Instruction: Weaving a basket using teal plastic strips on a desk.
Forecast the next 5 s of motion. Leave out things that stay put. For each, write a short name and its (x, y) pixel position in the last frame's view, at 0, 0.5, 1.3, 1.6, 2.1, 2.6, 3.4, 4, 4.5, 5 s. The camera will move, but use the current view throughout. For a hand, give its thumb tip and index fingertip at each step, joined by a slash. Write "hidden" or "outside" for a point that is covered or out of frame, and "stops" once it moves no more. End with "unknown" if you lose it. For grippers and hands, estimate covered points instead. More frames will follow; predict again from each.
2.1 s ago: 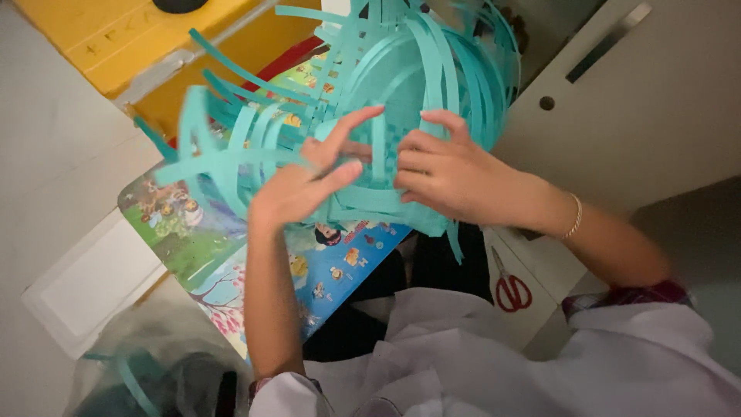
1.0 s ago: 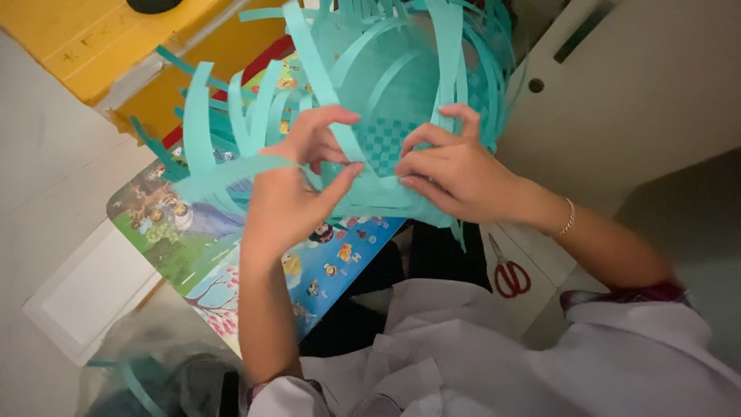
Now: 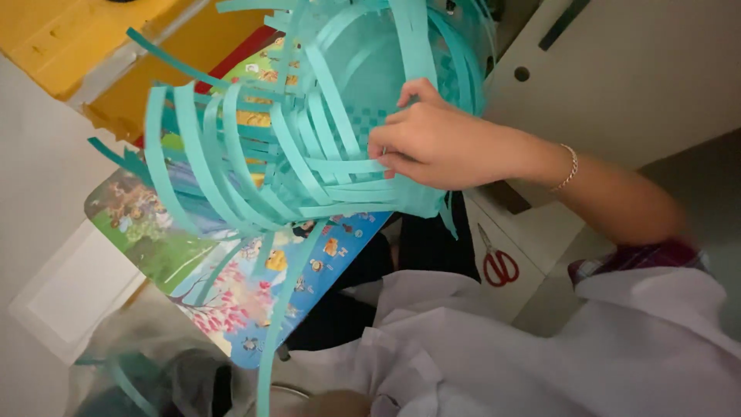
teal woven plastic-strip basket: (342, 122) (341, 122) (346, 124) (347, 126) (335, 119) (306, 118) (297, 119) (293, 129) (310, 124) (307, 112)
right hand: (384, 159)/(388, 170) (386, 153)/(393, 166) (384, 161)/(392, 162) (386, 179)/(390, 172) (382, 172)/(374, 147) (346, 174)/(356, 116) (349, 160)/(378, 141) (380, 169)/(425, 150) (375, 179)/(442, 152) (380, 162)/(449, 131)

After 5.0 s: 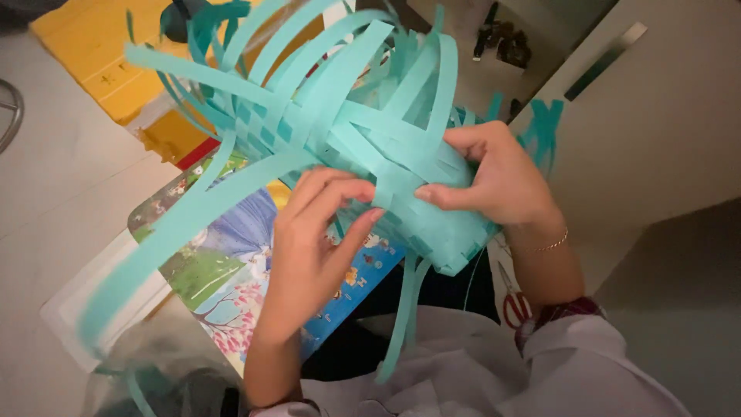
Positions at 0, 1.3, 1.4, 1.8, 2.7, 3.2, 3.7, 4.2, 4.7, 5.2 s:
teal woven plastic-strip basket: (353, 145) (354, 134) (351, 136) (370, 155) (372, 187) (365, 189) (352, 182) (360, 174) (367, 166) (370, 166)
left hand: (380, 208)/(376, 199) (365, 175)/(362, 171) (365, 172)/(358, 175) (321, 220)/(324, 240) (395, 245)/(359, 210) (382, 234)/(356, 157) (374, 237)/(351, 186) (380, 233)/(353, 200) (376, 230)/(331, 207) (360, 232)/(322, 213)
right hand: (413, 193)/(481, 168) (396, 172)/(431, 163) (392, 180)/(434, 163) (429, 228)/(439, 210) (422, 265)/(432, 249) (407, 244)/(427, 214) (420, 215)/(425, 193) (402, 235)/(383, 207) (376, 229)/(361, 197) (388, 235)/(337, 192)

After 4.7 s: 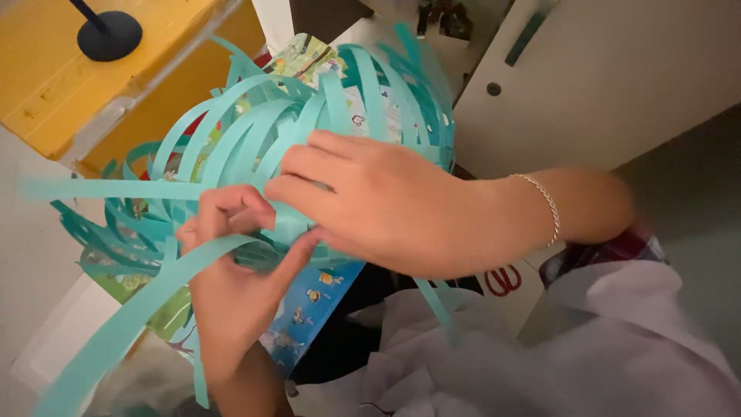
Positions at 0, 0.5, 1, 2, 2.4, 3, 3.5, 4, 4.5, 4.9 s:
teal woven plastic-strip basket: (295, 168) (297, 167) (289, 169) (301, 191) (298, 191) (283, 190) (279, 189) (282, 189) (279, 193) (266, 185)
left hand: (320, 232)/(267, 217) (305, 237)/(260, 224) (305, 239)/(252, 234) (292, 211)/(316, 170) (327, 216)/(307, 172) (316, 227)/(305, 188) (314, 238)/(286, 184) (328, 235)/(282, 175) (314, 236)/(286, 191) (302, 220)/(270, 169)
right hand: (317, 231)/(290, 202) (326, 237)/(254, 203) (329, 254)/(287, 252) (302, 285)/(263, 311) (245, 251)/(216, 247) (363, 239)/(337, 225) (347, 240)/(322, 231) (356, 220)/(318, 223) (328, 267)/(313, 228) (321, 242)/(312, 206)

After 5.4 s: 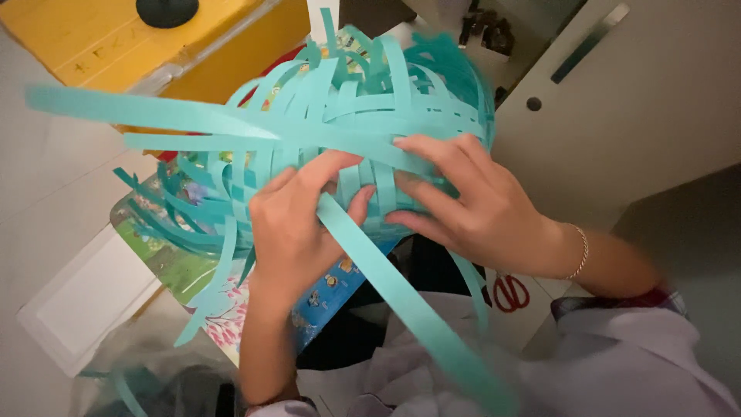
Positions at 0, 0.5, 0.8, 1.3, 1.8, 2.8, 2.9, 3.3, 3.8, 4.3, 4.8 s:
teal woven plastic-strip basket: (342, 151) (348, 152) (347, 154) (346, 154) (348, 158) (342, 152) (343, 153) (342, 152) (350, 153) (360, 156) (360, 159)
left hand: (369, 187)/(351, 162) (367, 204)/(342, 164) (361, 200)/(306, 168) (369, 202)/(316, 184) (374, 211)/(305, 173) (349, 181)/(306, 149) (350, 183)/(312, 148) (354, 187)/(306, 153) (350, 224)/(308, 232) (354, 213)/(345, 217) (356, 172)/(324, 158)
right hand: (384, 216)/(401, 180) (371, 223)/(401, 191) (373, 206)/(373, 185) (385, 211)/(395, 207) (376, 226)/(387, 212) (380, 207)/(340, 201) (374, 200)/(338, 186) (360, 180)/(358, 168) (360, 154)/(351, 150) (374, 165)/(370, 151) (370, 151)/(366, 153)

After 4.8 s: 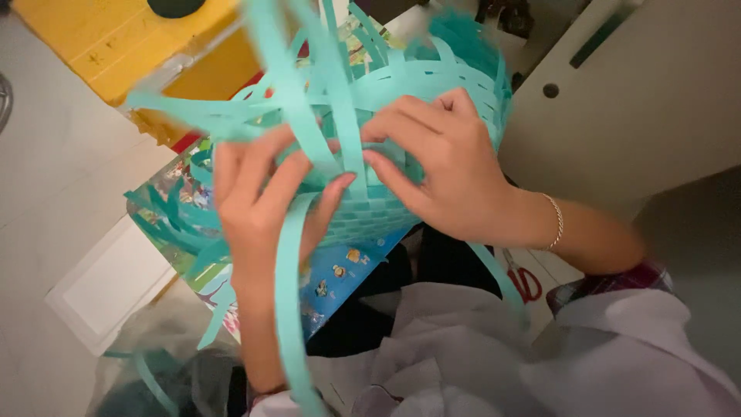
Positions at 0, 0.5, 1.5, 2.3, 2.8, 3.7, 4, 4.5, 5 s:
teal woven plastic-strip basket: (359, 156) (354, 173) (299, 171) (321, 158) (366, 173) (357, 178) (351, 178) (334, 184) (356, 192)
left hand: (355, 170)/(322, 156) (339, 188)/(304, 190) (273, 146)/(247, 150) (326, 172)/(307, 162) (340, 195)/(309, 213) (342, 202)/(315, 215) (337, 195)/(307, 216) (317, 189)/(294, 209) (335, 194)/(312, 214)
right hand: (370, 148)/(365, 151) outside outside (334, 112)/(315, 74) (396, 392)/(389, 396) (450, 297)/(399, 311) (404, 312)/(390, 325) (373, 308)/(371, 311) (405, 328)/(390, 317)

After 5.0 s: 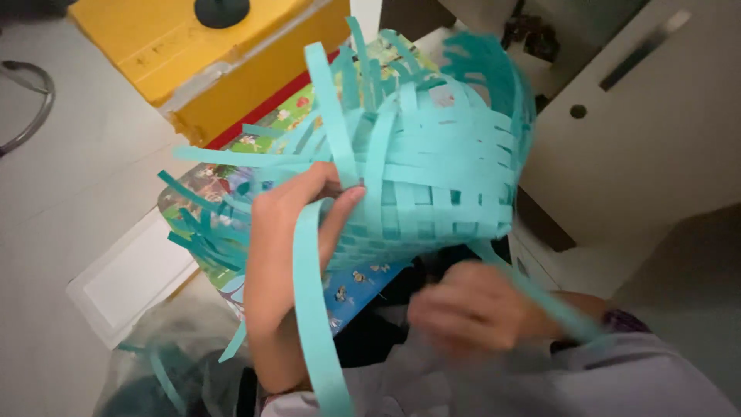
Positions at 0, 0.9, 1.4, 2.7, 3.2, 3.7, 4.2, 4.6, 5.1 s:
teal woven plastic-strip basket: (380, 185) (379, 126) (378, 125) (364, 124) (369, 129) (374, 122) (377, 126) (377, 129) (375, 134)
left hand: (360, 186)/(335, 205) (370, 151)/(355, 154) (371, 159)/(358, 172) (357, 129)/(339, 142) (362, 131)/(350, 146) (365, 136)/(370, 138) (350, 140)/(360, 138) (367, 147)/(371, 150) (274, 210)/(282, 209)
right hand: (420, 327)/(405, 315) (430, 208)/(416, 192) (390, 178)/(382, 164) (381, 125)/(384, 121) (388, 114)/(384, 126) (360, 113)/(383, 109) (440, 160)/(434, 162) (398, 214)/(390, 203) (353, 214)/(337, 180)

